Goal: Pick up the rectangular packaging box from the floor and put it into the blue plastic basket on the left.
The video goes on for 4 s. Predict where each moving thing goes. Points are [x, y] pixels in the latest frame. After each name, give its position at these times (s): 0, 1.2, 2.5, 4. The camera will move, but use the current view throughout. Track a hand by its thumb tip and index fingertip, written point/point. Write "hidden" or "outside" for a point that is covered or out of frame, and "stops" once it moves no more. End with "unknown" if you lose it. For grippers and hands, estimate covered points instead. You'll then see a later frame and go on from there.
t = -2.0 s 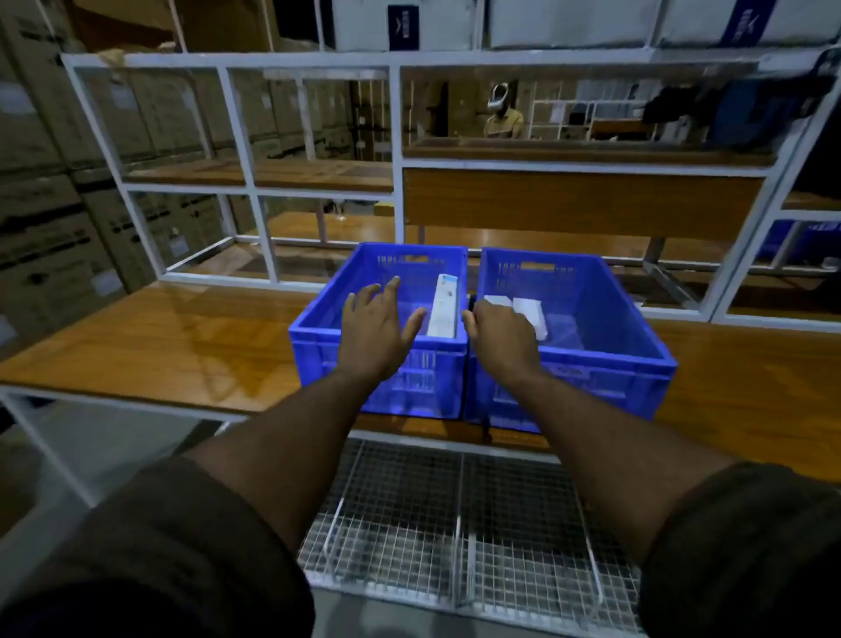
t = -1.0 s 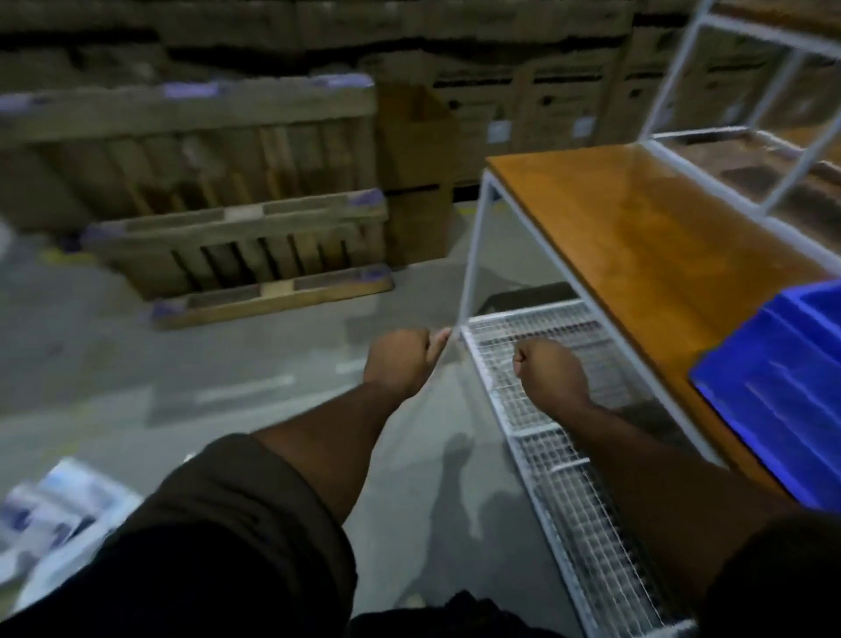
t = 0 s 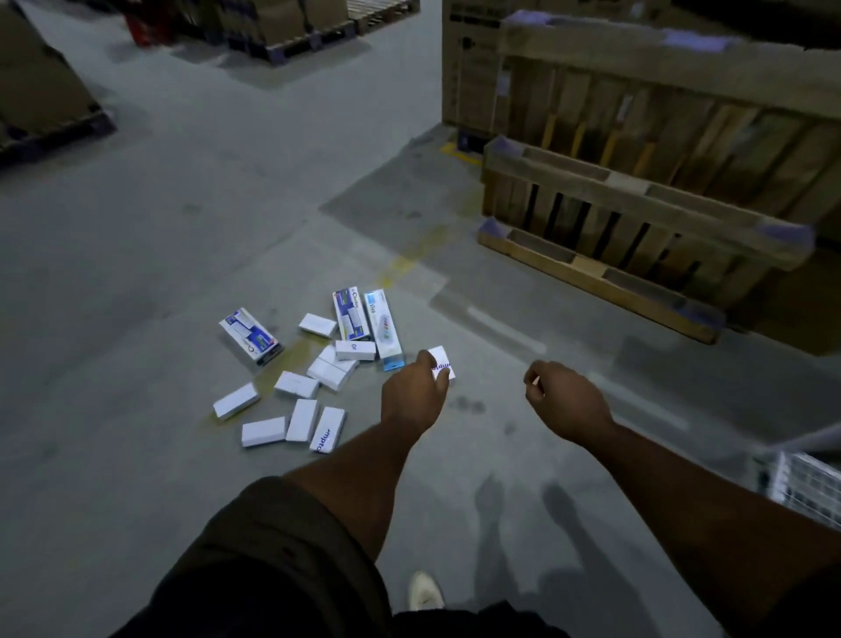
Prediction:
long white and light-blue Viva box: [384, 329] [384, 329] [384, 329] [347, 319]
left hand: [444, 366]/[430, 362] [357, 236]/[346, 253] [364, 288]/[357, 296] [340, 304]/[339, 310]
right hand: [531, 381]/[530, 380] [407, 236]/[405, 232] [373, 281]/[375, 279] [360, 300]/[362, 304]

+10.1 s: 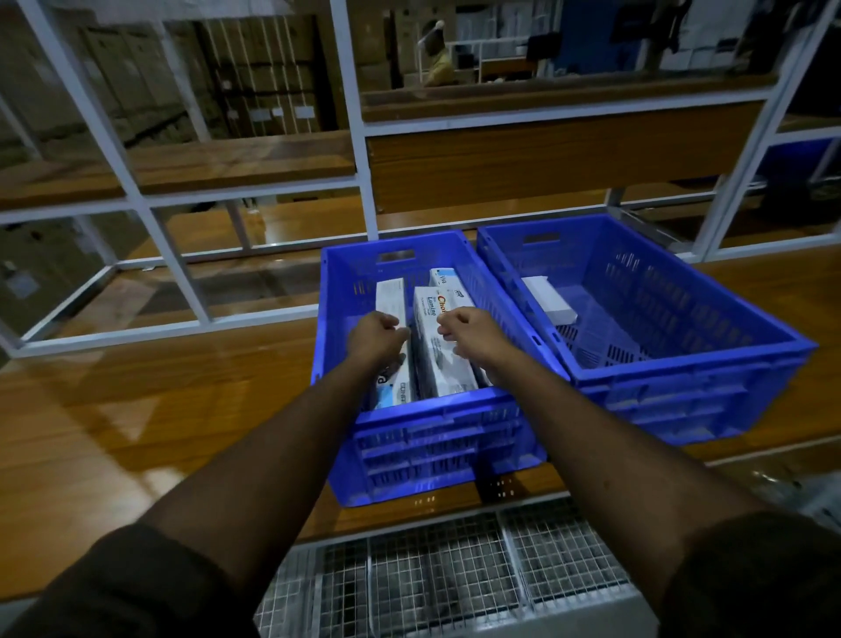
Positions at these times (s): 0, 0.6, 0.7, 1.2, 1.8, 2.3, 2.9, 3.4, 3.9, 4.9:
left hand: [409, 331]/[404, 329] [498, 341]/[491, 333] [527, 351]/[522, 339] outside unknown
right hand: [441, 315]/[439, 330] [521, 349]/[524, 343] [551, 376]/[554, 367] outside unknown

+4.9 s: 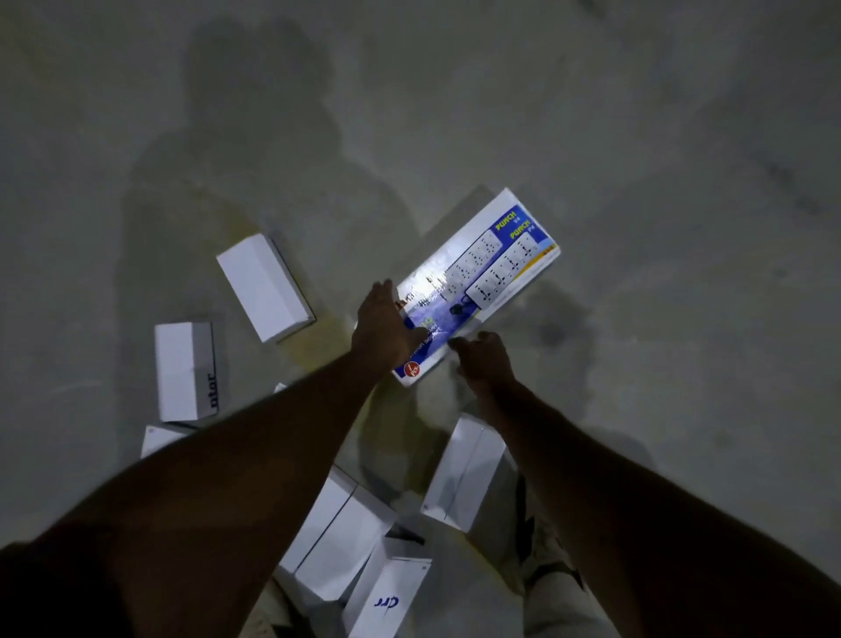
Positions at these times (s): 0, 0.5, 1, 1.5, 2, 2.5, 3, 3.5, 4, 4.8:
blue and white Choice box: [467, 279] [430, 291] hidden hidden hidden hidden hidden hidden hidden hidden
left hand: [429, 335]/[383, 286] [412, 330]/[376, 326] unknown
right hand: [451, 347]/[469, 347] [436, 339]/[468, 303] unknown

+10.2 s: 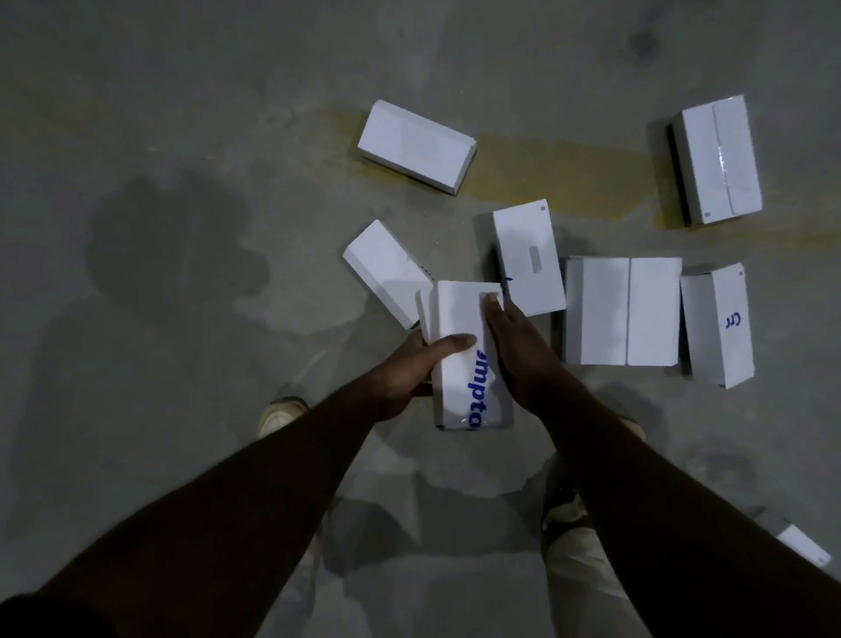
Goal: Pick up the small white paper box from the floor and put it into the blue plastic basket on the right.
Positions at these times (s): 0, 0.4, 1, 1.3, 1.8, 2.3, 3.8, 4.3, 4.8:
small white box with blue lettering: [470, 355] [360, 333] [364, 310] [372, 306] [432, 307] [525, 269] hidden hidden hidden
small white paper box: [428, 329] [304, 311] [318, 289] [327, 284] [419, 265] [481, 231] hidden hidden hidden
small white paper box: [388, 271] [388, 271] [398, 265] [444, 242] [478, 294] [591, 260] hidden hidden hidden
left hand: [477, 336]/[468, 331] [355, 326]/[364, 324] [361, 298]/[369, 307] [376, 287]/[384, 301] [452, 261]/[463, 282] [565, 210]/[518, 212] unknown
right hand: [487, 296]/[467, 305] [426, 287]/[439, 275] [398, 294]/[425, 275] [454, 265]/[454, 255] [480, 320]/[481, 292] [634, 224]/[578, 217] unknown

